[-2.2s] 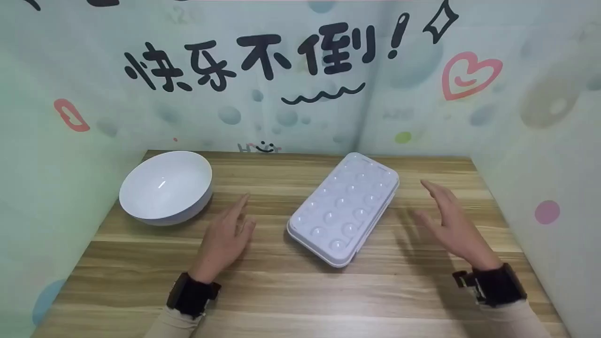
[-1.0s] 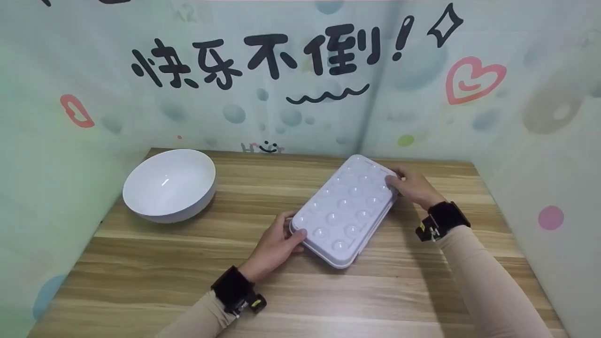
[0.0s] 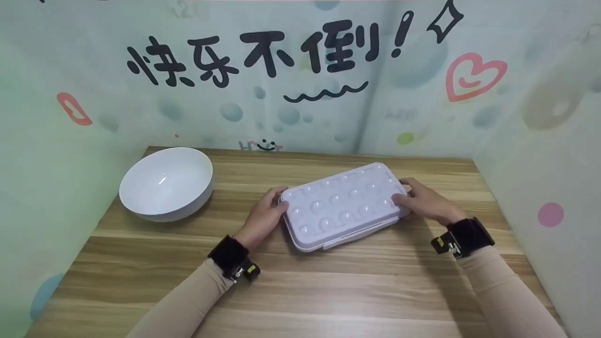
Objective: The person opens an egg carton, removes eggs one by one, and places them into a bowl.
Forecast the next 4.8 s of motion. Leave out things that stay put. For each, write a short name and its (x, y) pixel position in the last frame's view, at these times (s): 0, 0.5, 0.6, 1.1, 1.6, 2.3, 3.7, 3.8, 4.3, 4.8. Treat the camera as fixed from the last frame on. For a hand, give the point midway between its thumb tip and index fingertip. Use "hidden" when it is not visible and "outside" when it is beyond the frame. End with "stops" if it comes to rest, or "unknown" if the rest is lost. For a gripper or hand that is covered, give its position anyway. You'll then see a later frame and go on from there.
white bowl: (166, 184) (166, 184) (166, 184) (166, 184) (166, 184) (166, 184) (173, 185) (177, 186) (203, 189) (221, 191)
left hand: (285, 188) (288, 174) (290, 171) (297, 167) (295, 168) (221, 152) (130, 175) (135, 176) (161, 176) (180, 176)
right hand: (392, 183) (399, 194) (400, 197) (406, 203) (406, 200) (378, 191) (281, 180) (277, 178) (264, 178) (261, 179)

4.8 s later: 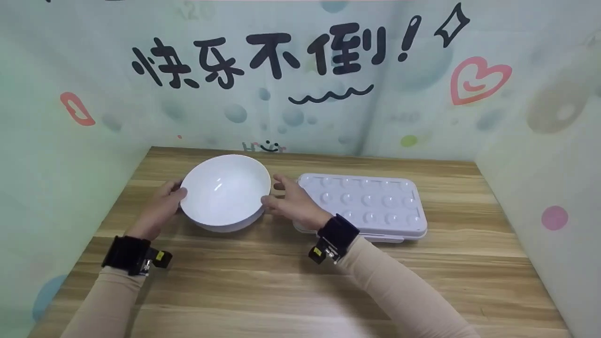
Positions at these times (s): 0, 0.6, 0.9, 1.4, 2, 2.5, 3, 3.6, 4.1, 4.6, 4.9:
white bowl: (225, 192) (233, 196) (234, 199) stops
left hand: (184, 176) (192, 179) (194, 182) (194, 182) (248, 170) (334, 213) (332, 215) (337, 206) (342, 205) stops
right hand: (265, 181) (269, 183) (271, 185) (272, 186) (334, 184) (363, 213) (369, 218) (372, 216) (371, 208) stops

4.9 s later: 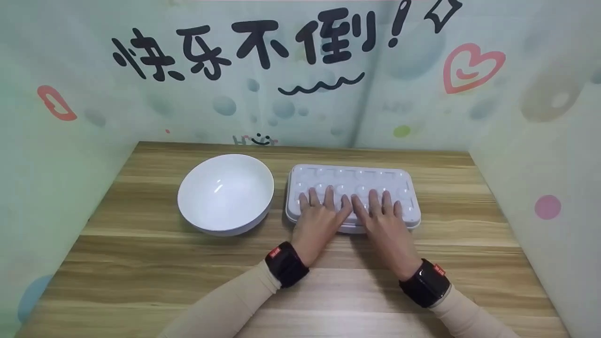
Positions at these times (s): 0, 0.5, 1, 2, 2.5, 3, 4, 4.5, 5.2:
white plastic egg carton: (352, 197) (352, 199) (352, 199) (352, 199) (355, 197) (357, 194) (354, 185) (354, 179) (354, 176)
left hand: (338, 196) (339, 197) (339, 198) (330, 209) (316, 198) (306, 187) (307, 195) stops
right hand: (363, 199) (361, 200) (359, 207) (361, 207) (364, 201) (379, 184) (396, 142) (394, 124) (391, 112)

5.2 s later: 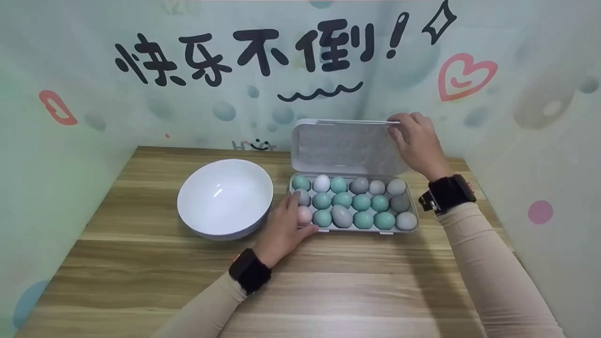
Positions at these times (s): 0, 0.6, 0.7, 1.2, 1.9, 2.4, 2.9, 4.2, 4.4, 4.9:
pink egg: (303, 216) (303, 216) (303, 216) (303, 216) (303, 216) (303, 216) (303, 216) (297, 218) (297, 218) (301, 204)
left hand: (308, 203) (307, 203) (308, 203) (308, 203) (307, 205) (307, 204) (310, 198) (284, 188) stops
right hand: (388, 120) (389, 115) (388, 114) (397, 111) (401, 121) (410, 123) (371, 160) (297, 210) (295, 209) (296, 197)

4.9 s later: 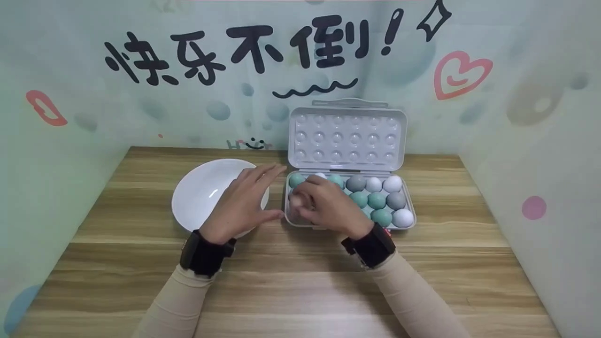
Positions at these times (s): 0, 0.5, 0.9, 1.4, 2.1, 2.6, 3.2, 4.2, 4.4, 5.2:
pink egg: (299, 201) (302, 181) (298, 180) (294, 181) (272, 177) (245, 183) (227, 202) (241, 197) stops
left hand: (282, 184) (288, 176) (294, 177) (295, 177) (273, 170) (242, 174) (222, 193) (226, 189) (244, 182) (285, 200)
right hand: (294, 194) (303, 169) (302, 168) (301, 169) (303, 172) (308, 179) (313, 182) (313, 186) (314, 191) (318, 204)

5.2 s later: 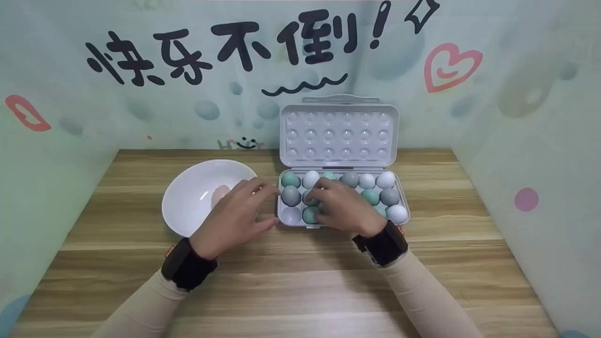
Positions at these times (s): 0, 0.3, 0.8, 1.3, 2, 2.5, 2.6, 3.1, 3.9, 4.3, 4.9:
green egg: (311, 215) (311, 215) (310, 213) (311, 212) (306, 192) (296, 191) (294, 192) (291, 195) (245, 176) (221, 175) (205, 190)
left hand: (278, 200) (276, 201) (276, 205) (277, 204) (283, 191) (291, 188) (291, 188) (290, 190) (246, 171) (222, 169) (207, 184)
right hand: (311, 202) (308, 207) (303, 210) (305, 208) (304, 181) (301, 178) (299, 179) (297, 183) (313, 176) (313, 179) (316, 180)

